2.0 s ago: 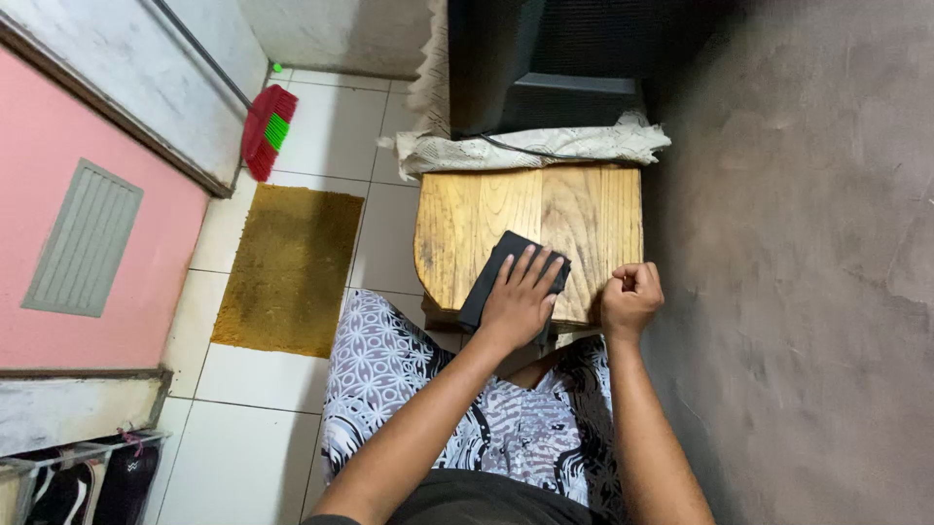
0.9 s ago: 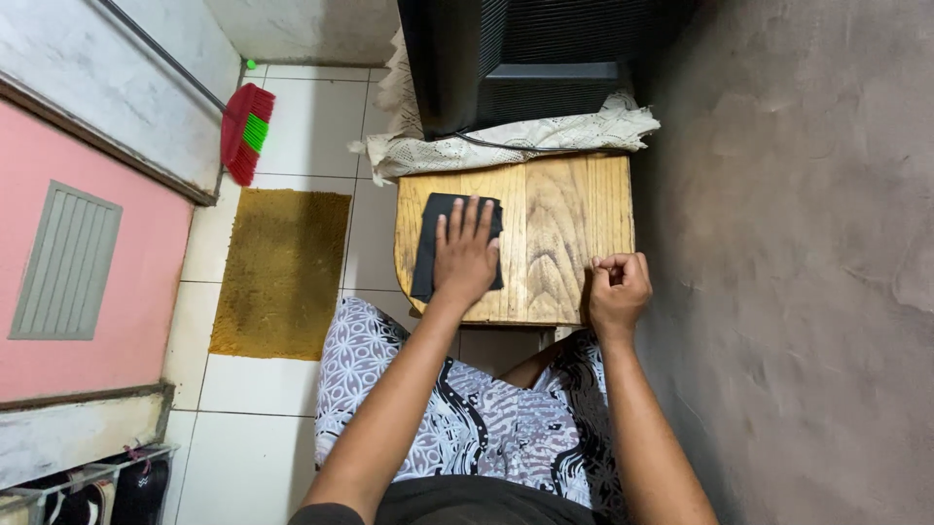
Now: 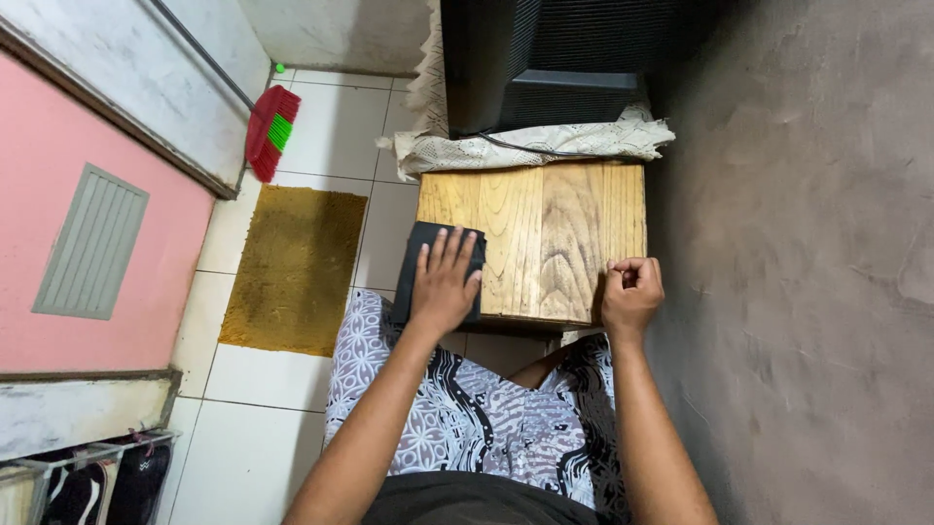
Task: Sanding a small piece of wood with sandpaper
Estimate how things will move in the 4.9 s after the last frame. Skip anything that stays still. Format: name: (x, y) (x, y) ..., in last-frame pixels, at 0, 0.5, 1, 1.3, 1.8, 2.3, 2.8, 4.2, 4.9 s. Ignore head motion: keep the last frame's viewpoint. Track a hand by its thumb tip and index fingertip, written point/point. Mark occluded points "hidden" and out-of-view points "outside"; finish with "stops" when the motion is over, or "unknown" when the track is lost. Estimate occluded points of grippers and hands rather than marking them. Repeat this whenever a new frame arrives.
folded black sandpaper: (439, 276) (465, 241) (520, 288) (473, 294) (445, 246) (528, 265) (480, 299) (508, 294) (434, 262)
left hand: (479, 276)/(474, 234) (503, 236)/(495, 198) (563, 300)/(567, 259) (514, 304)/(513, 262) (481, 236)/(469, 199) (572, 270)/(570, 230) (523, 311)/(523, 268) (550, 309)/(553, 264) (472, 257)/(464, 218)
right hand: (613, 265)/(620, 270) (608, 261)/(614, 270) (610, 265)/(614, 273) (619, 272)/(619, 271) (621, 269)/(619, 269) (621, 272)/(620, 270) (620, 272)/(622, 272) (631, 285)/(625, 269) (636, 287)/(630, 272)

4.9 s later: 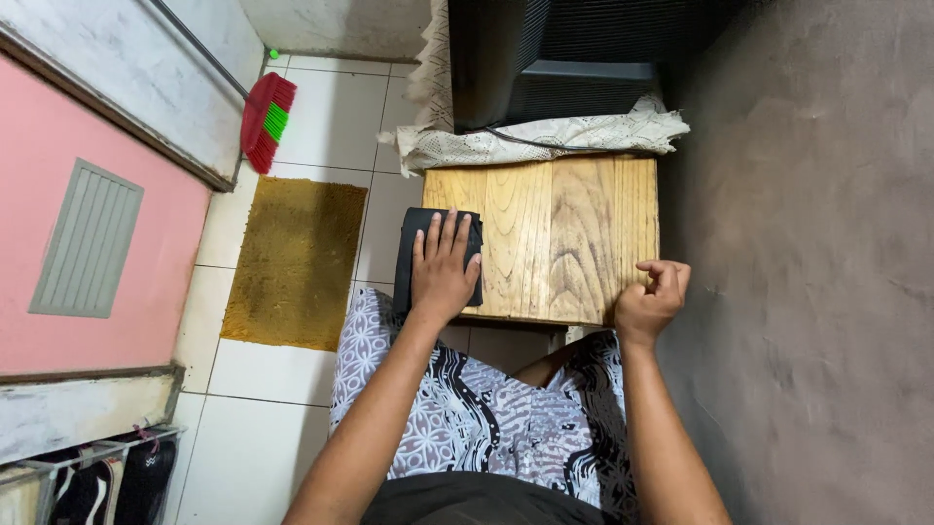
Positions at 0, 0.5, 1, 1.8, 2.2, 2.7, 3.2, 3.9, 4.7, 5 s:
folded black sandpaper: (438, 261) (504, 230) (527, 291) (461, 272) (473, 240) (544, 242) (501, 289) (469, 231) (533, 278) (481, 289)
left hand: (477, 256)/(469, 216) (546, 231)/(540, 189) (571, 305)/(574, 260) (503, 268)/(494, 228) (512, 232)/(502, 194) (588, 250)/(588, 206) (546, 305)/(548, 261) (511, 230)/(505, 191) (576, 295)/(583, 251) (525, 305)/(528, 258)

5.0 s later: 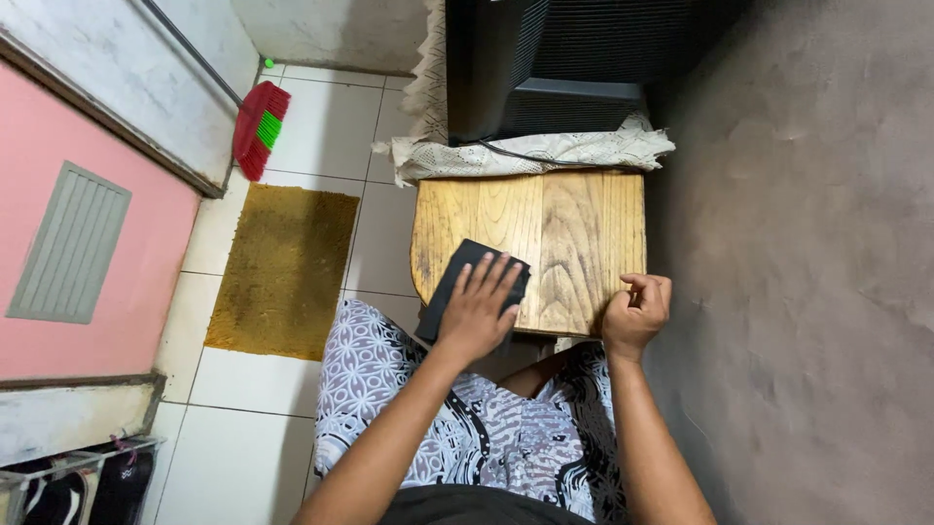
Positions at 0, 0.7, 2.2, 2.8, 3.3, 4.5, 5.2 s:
folded black sandpaper: (473, 296) (486, 238) (483, 238) (503, 300) (448, 289) (473, 301) (450, 251)
left hand: (516, 312)/(519, 266) (529, 245)/(525, 202) (524, 239)/(519, 200) (545, 311)/(549, 269) (490, 288)/(488, 249) (516, 309)/(519, 267) (490, 248)/(483, 208)
right hand: (631, 296)/(623, 281) (629, 295)/(621, 280) (619, 276)/(622, 285) (607, 279)/(614, 285) (619, 291)/(616, 285) (623, 291)/(619, 284) (620, 276)/(621, 272)

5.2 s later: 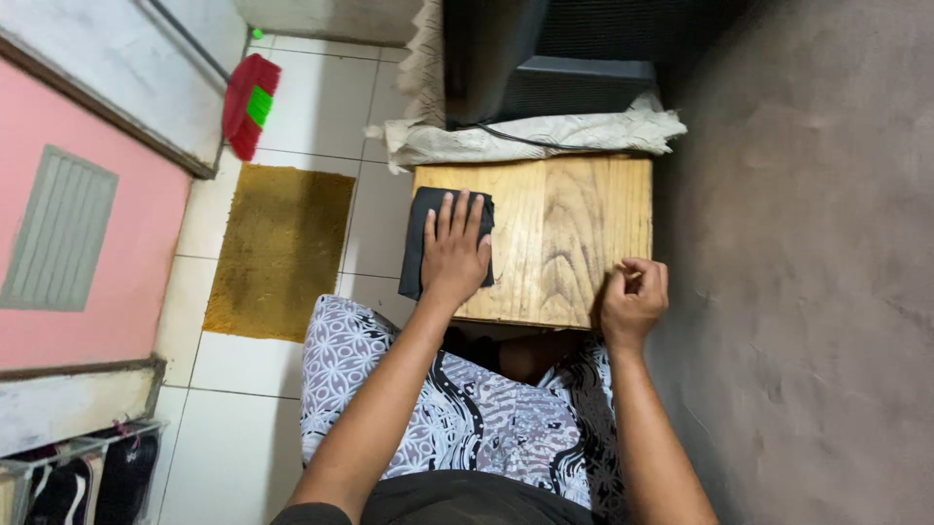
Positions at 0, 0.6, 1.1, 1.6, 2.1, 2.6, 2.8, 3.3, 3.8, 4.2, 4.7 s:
folded black sandpaper: (447, 242) (515, 268) (475, 275) (480, 246) (532, 251) (471, 282) (437, 264) (481, 218) (537, 272) (458, 296) (450, 238)
left hand: (488, 239)/(481, 197) (558, 278)/(561, 234) (517, 282)/(518, 238) (521, 246)/(517, 204) (577, 260)/(579, 217) (513, 288)/(514, 244) (479, 263)/(473, 221) (520, 215)/(511, 173) (583, 288)/(590, 243) (502, 303)/(500, 258) (489, 229)/(476, 188)
right hand: (623, 267)/(625, 264) (614, 263)/(611, 284) (618, 270)/(622, 300) (617, 269)/(620, 300) (623, 268)/(625, 294) (617, 266)/(619, 296) (627, 268)/(625, 298) (628, 264)/(624, 290) (629, 264)/(625, 286) (626, 263)/(623, 275) (641, 281)/(636, 273)

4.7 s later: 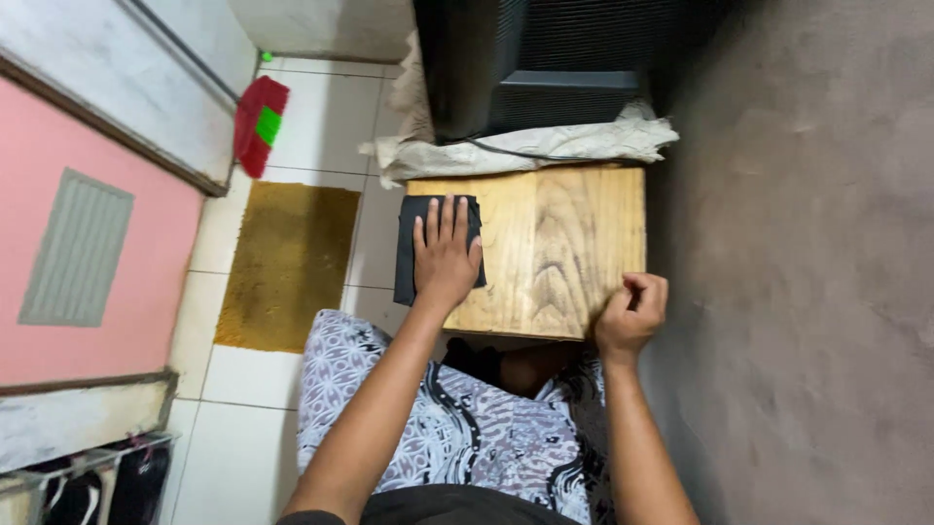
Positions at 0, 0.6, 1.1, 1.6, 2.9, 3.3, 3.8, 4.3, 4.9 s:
folded black sandpaper: (439, 249) (561, 258) (490, 297) (427, 278) (437, 276) (495, 257) (480, 314) (440, 286) (531, 262)
left hand: (478, 240)/(464, 200) (608, 272)/(611, 226) (534, 311)/(533, 266) (469, 276)/(459, 234) (479, 274)/(471, 232) (537, 259)/(529, 215) (525, 327)/(523, 281) (479, 283)/(468, 241) (576, 271)/(573, 225)
right hand: (631, 290)/(625, 282) (633, 301)/(622, 288) (613, 294)/(604, 288) (613, 293)/(606, 291) (619, 294)/(607, 283) (623, 296)/(610, 286) stops

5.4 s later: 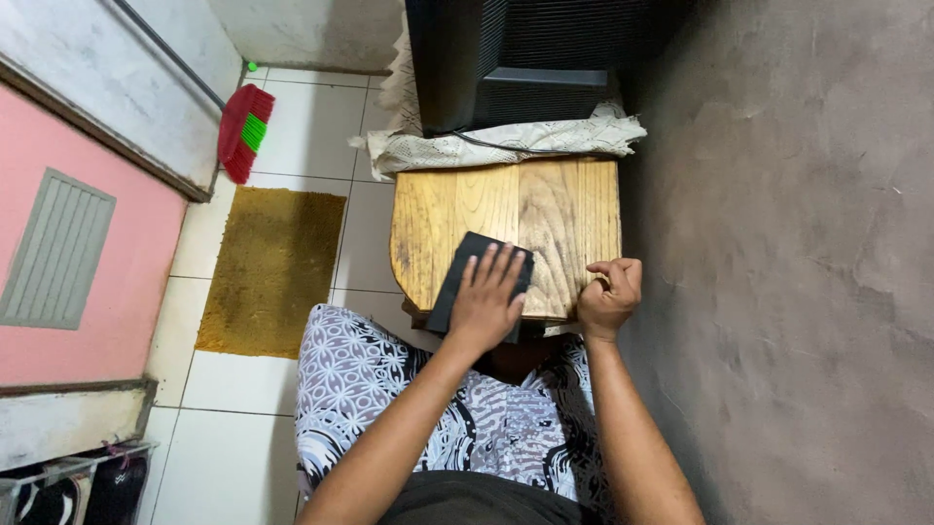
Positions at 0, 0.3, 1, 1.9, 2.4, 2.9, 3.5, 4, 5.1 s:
folded black sandpaper: (480, 286) (430, 273) (501, 241) (444, 283) (433, 250) (521, 245) (469, 289) (425, 263) (511, 281)
left hand: (524, 299)/(522, 254) (470, 275)/(461, 232) (542, 246)/(536, 205) (485, 286)/(481, 244) (471, 244)/(461, 207) (562, 254)/(561, 212) (511, 299)/(510, 255) (463, 258)/(452, 218) (553, 294)/(554, 252)
right hand: (601, 280)/(589, 273) (602, 273)/(601, 266) (597, 256)/(603, 269) (595, 262)/(602, 270) (605, 269)/(604, 272) (602, 281)/(594, 269) stops

